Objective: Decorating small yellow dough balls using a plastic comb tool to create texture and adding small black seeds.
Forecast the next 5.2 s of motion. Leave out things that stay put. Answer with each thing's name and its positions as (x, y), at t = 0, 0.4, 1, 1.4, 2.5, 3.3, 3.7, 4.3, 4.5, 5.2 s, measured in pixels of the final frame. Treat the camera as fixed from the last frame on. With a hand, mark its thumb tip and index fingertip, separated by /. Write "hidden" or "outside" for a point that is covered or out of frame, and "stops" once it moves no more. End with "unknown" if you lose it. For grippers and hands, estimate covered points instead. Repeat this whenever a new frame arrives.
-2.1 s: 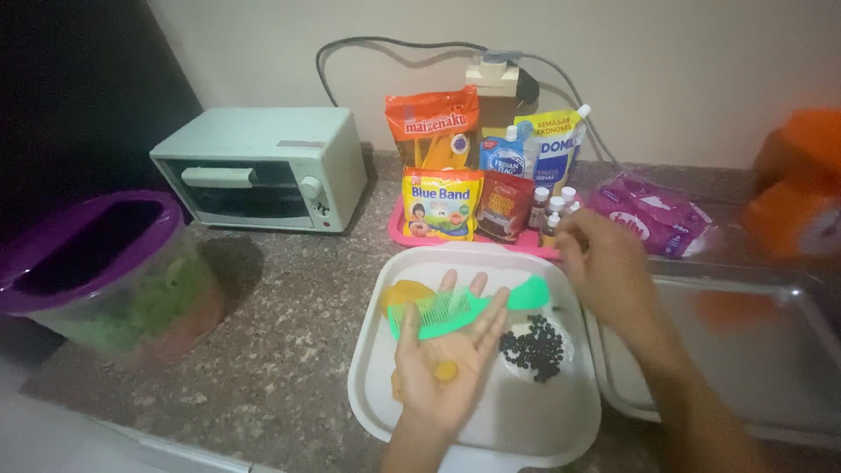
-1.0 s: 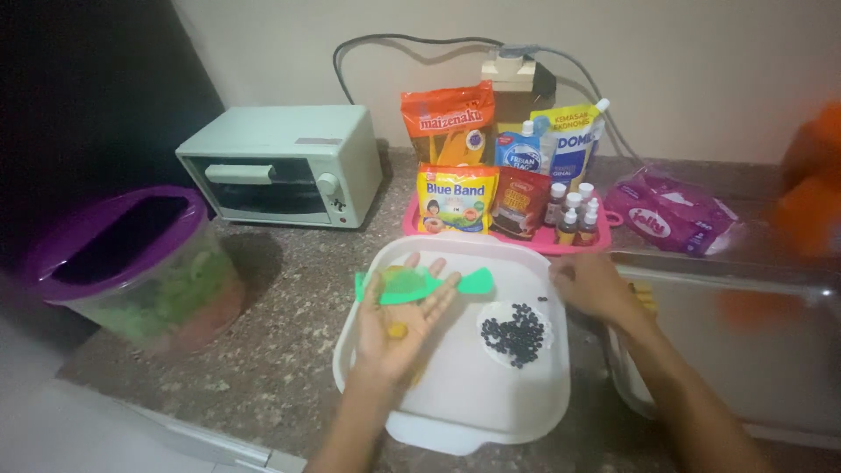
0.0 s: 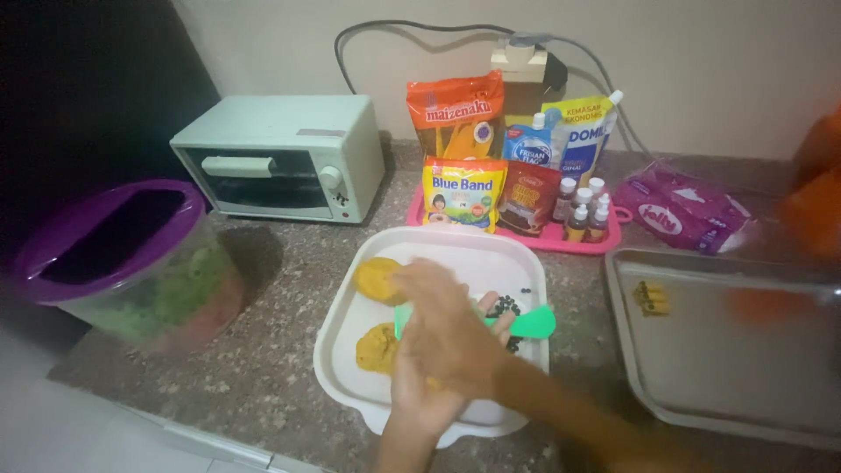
green plastic comb: (478, 323) (486, 328) (462, 323) (456, 318) (453, 323) (448, 324) (442, 321) (451, 321) (494, 329) (466, 321)
small yellow dough roll: (435, 382) (435, 384) (434, 386) (422, 377) (429, 370) (429, 362) (429, 357) hidden hidden hidden
left hand: (423, 305)/(442, 277) (404, 327)/(433, 283) (400, 306)/(479, 291) (401, 308)/(446, 286) (400, 310)/(440, 296) (402, 310)/(448, 290) (401, 309)/(441, 290) (415, 308)/(463, 283) (431, 311)/(472, 285) (391, 388)/(381, 310)
right hand: (416, 313)/(406, 273) (366, 359)/(348, 293) (422, 299)/(400, 265) (426, 383)/(405, 368) (447, 361)/(439, 380) (434, 359)/(447, 376) (449, 342)/(436, 349) (417, 335)/(425, 345) (392, 336)/(390, 271) (365, 411)/(359, 329)

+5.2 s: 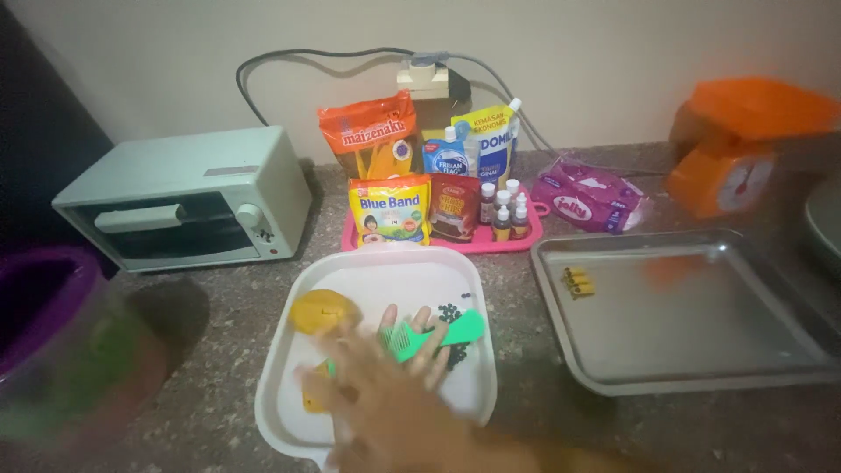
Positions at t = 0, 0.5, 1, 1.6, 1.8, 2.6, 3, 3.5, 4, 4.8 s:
green plastic comb: (413, 343) (430, 352) (448, 300) (463, 309) (447, 307) (463, 306) (483, 311) (449, 310) (450, 313) (484, 326)
left hand: (344, 431)/(325, 349) (372, 346)/(421, 320) (402, 316)/(383, 254) (407, 299)/(434, 266) (373, 357)/(398, 278) (402, 299)/(459, 266) (390, 320)/(409, 266) (382, 306)/(452, 271) (383, 306)/(439, 279) (420, 302)/(496, 280)
right hand: (317, 465)/(300, 377) (377, 345)/(349, 287) (369, 394)/(336, 298) (409, 306)/(383, 251) (352, 415)/(322, 335) (370, 345)/(356, 292) (400, 298)/(386, 242) (412, 286)/(412, 232) (411, 282)/(409, 229) (430, 266)/(423, 217)

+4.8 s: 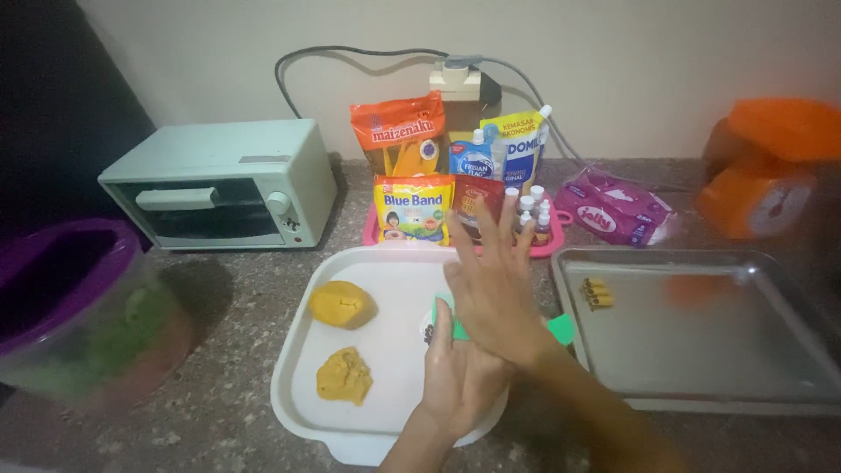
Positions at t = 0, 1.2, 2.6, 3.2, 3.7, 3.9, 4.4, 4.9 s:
green plastic comb: (499, 326) (512, 340) (502, 336) (482, 322) (477, 320) (477, 321) (472, 319) (448, 301)
small yellow dough roll: hidden (485, 320) hidden (460, 306) (455, 305) (456, 305) (451, 303) (421, 291)
left hand: (439, 297)/(515, 281) (472, 305)/(548, 337) (454, 304)/(536, 321) (441, 294)/(486, 282) (438, 294)/(474, 293) (438, 296)/(470, 296) (431, 296)/(467, 285) (402, 283)/(443, 272)
right hand: (451, 263)/(448, 214) (470, 245)/(465, 209) (454, 258)/(458, 259) (471, 261)/(463, 241) (468, 309)/(466, 303) (471, 315)/(468, 301) (474, 313)/(465, 299) (484, 305)/(471, 291)

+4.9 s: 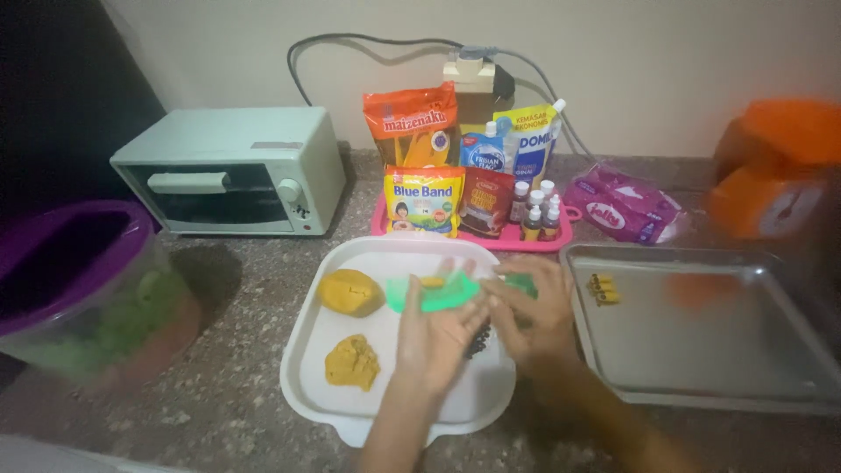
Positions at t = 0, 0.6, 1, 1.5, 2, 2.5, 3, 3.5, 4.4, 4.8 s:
green plastic comb: (457, 292) (423, 283) (426, 286) (430, 287) (433, 292) (460, 299) (460, 299) (432, 290) (432, 292) (462, 306)
small yellow dough roll: (431, 281) (396, 273) (399, 276) (404, 277) (420, 278) (437, 286) (423, 283) (409, 280) (412, 281) (445, 288)
small black seed: hidden hidden hidden hidden hidden (430, 292) (415, 287) (402, 282) (403, 283) (436, 290)
left hand: (413, 273)/(453, 264) (381, 265)/(415, 256) (384, 270)/(420, 260) (387, 269)/(423, 258) (404, 269)/(439, 258) (424, 276)/(459, 281) (427, 278)/(462, 267) (393, 274)/(425, 258) (393, 269)/(431, 270) (433, 276)/(464, 280)
right hand: (495, 296)/(482, 282) (473, 319)/(475, 311) (464, 349)/(464, 349) (472, 359)/(471, 366) (441, 301)/(448, 302) (434, 293)/(434, 289) (434, 289)/(441, 289) (470, 328)/(464, 337) (464, 328)/(472, 327) (453, 282)/(452, 282)

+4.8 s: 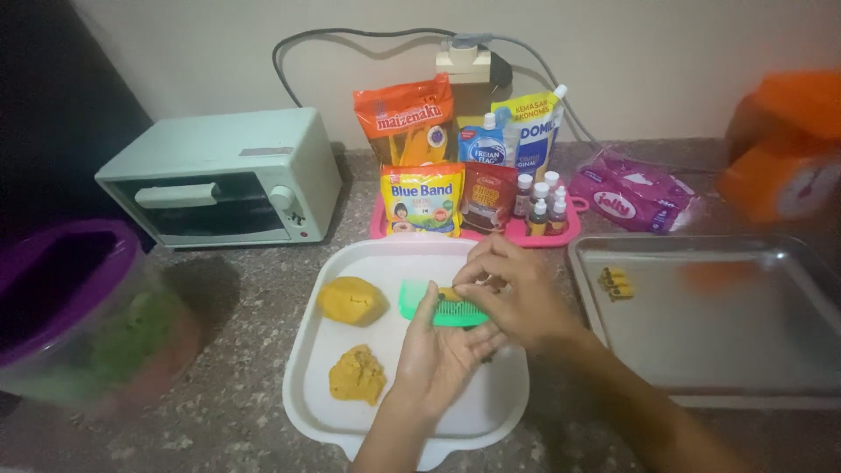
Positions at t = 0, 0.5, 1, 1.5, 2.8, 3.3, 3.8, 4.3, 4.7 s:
green plastic comb: (469, 311) (481, 316) (478, 316) (473, 313) (565, 332) stops
small yellow dough roll: (449, 294) (457, 298) (455, 297) (453, 296) (632, 292) (629, 301) stops
left hand: (436, 281)/(469, 283) (447, 286)/(486, 278) (441, 288)/(479, 284) (435, 283)/(471, 287) (519, 291)/(565, 294) (523, 296)/(568, 301) stops
right hand: (457, 288)/(457, 289) (457, 288)/(454, 288) (467, 294)/(450, 292) (456, 303)/(452, 290) (655, 293)/(643, 294) (642, 300)/(646, 297) (633, 300)/(638, 294) (642, 277)/(645, 289) (642, 280)/(647, 299)

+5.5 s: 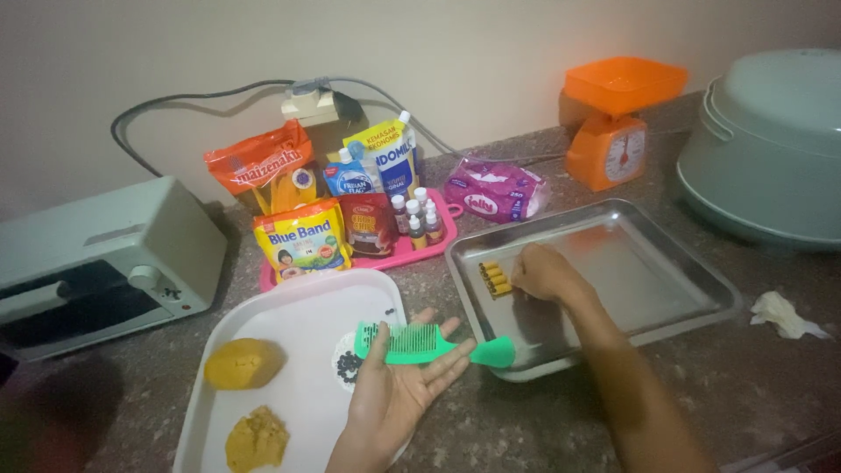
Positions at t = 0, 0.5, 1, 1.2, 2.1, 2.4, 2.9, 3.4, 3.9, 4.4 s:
green plastic comb: (434, 347) (434, 347) (409, 340) (346, 323) (233, 348) (244, 345) (245, 346) stops
small pinch of yellow dough: hidden hidden hidden hidden hidden hidden hidden (278, 455) (255, 395) (234, 397)
left hand: (384, 323)/(433, 313) (383, 321)/(431, 312) (355, 320)/(402, 304) (287, 316)/(338, 288) (172, 352)/(217, 322) (185, 352)/(229, 320) (188, 350)/(230, 320) (188, 352)/(230, 321) (194, 351)/(235, 322) (202, 350)/(236, 320)
right hand: (523, 278)/(524, 294) (519, 274)/(525, 291) (495, 255)/(484, 235) (479, 263)/(460, 251) (267, 448)/(238, 433) (280, 445)/(247, 440) (291, 452)/(252, 452) (285, 456)/(283, 454) (281, 406)/(255, 389) (271, 414)/(237, 426)

